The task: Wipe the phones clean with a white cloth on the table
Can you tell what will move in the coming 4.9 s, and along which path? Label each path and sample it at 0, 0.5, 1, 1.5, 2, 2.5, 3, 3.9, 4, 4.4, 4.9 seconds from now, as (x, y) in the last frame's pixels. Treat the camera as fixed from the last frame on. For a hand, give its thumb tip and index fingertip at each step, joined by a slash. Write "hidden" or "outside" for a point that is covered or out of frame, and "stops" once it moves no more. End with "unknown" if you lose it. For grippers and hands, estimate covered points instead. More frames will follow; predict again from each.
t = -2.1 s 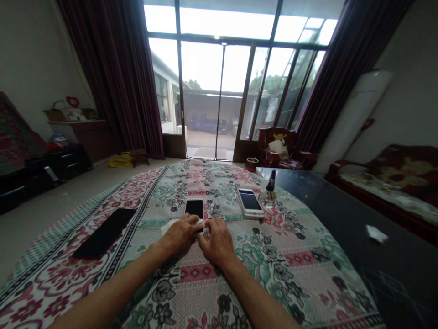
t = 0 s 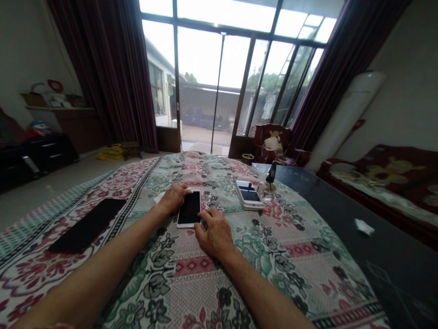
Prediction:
white cloth: (160, 197) (151, 217) (165, 205) (168, 196) (197, 208) (166, 200) (198, 213) (171, 199) (167, 197) (170, 199) (180, 189)
left hand: (184, 194)/(192, 195) (178, 221)/(191, 219) (191, 210)/(201, 212) (189, 193)/(199, 193) (189, 210)/(190, 218) (191, 198)/(199, 197) (189, 211)/(194, 218) (193, 198)/(200, 198) (189, 195)/(196, 195) (193, 197)/(200, 197) (180, 191)/(185, 184)

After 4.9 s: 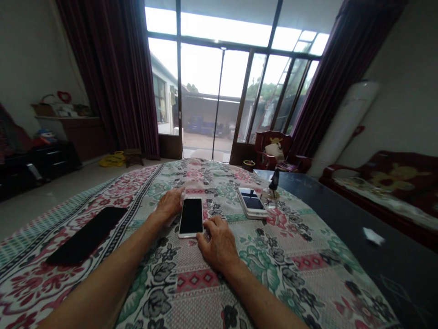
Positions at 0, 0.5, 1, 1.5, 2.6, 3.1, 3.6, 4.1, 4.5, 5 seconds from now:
white cloth: (182, 196) (179, 216) (178, 221) (181, 221) (188, 216) (174, 214) (169, 223) (162, 235) (170, 213) (161, 238)
left hand: (182, 198)/(186, 191) (187, 202)/(188, 206) (187, 202)/(187, 204) (187, 201)/(186, 203) (194, 197)/(192, 202) (185, 195)/(186, 196) (184, 208)/(187, 210) (184, 218)/(183, 222) (188, 197)/(186, 203) (186, 220)/(186, 222)

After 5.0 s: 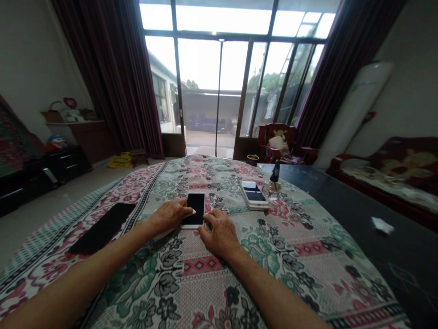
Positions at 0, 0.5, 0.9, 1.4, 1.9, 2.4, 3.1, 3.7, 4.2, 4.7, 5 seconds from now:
white cloth: (168, 230) (178, 216) (172, 198) (169, 216) (178, 216) (178, 211) (179, 215) (178, 216) (179, 217) (174, 228) (178, 221)
left hand: (190, 213)/(190, 215) (193, 206)/(192, 209) (198, 194)/(195, 199) (196, 213)/(194, 216) (193, 204)/(199, 207) (191, 200)/(197, 202) (191, 204)/(198, 203) (191, 203)/(195, 203) (196, 205)/(198, 205) (196, 215)/(201, 215) (199, 208)/(203, 210)

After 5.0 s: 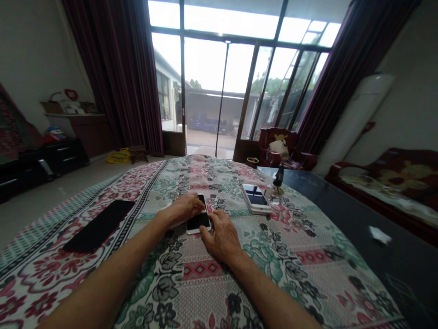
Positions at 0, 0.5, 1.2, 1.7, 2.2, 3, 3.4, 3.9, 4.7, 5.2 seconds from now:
white cloth: (179, 221) (176, 217) (182, 230) (184, 231) (185, 226) (183, 215) (171, 241) (176, 225) (189, 213) (182, 214)
left hand: (200, 209)/(204, 211) (196, 200)/(197, 204) (203, 212)/(206, 215) (204, 213)/(207, 214) (205, 207)/(206, 207) (200, 196)/(201, 198) (197, 219)/(199, 222) (196, 204)/(197, 205) (199, 193)/(199, 196) (190, 192)/(190, 195)

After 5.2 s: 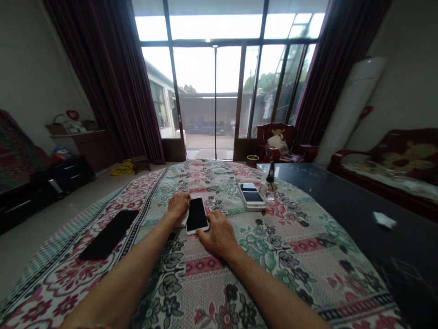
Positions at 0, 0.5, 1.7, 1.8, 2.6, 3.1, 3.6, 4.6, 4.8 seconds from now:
white cloth: (183, 218) (183, 226) (183, 232) (183, 233) (175, 245) (179, 220) (181, 226) (183, 221) (185, 216)
left hand: (188, 197)/(190, 200) (190, 208)/(191, 210) (191, 217)/(193, 217) (191, 217)/(193, 217) (192, 219)/(195, 220) (189, 201)/(191, 202) (192, 205)/(193, 206) (197, 202)/(198, 204) (195, 198)/(197, 200)

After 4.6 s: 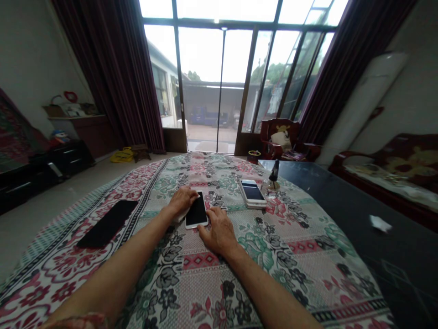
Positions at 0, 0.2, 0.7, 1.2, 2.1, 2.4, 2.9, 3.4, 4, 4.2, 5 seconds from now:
white cloth: (182, 214) (184, 208) (180, 228) (181, 223) (183, 213) (183, 221) (182, 228) (181, 218) (180, 214) (181, 213) (183, 207)
left hand: (197, 196)/(198, 198) (195, 192)/(196, 194) (199, 205)/(200, 209) (201, 203)/(203, 206) (200, 194)/(200, 198) (201, 202)/(202, 205) (203, 210)/(204, 214) (197, 197)/(197, 199) (189, 193)/(189, 191) (192, 193)/(192, 194) (188, 199)/(196, 189)

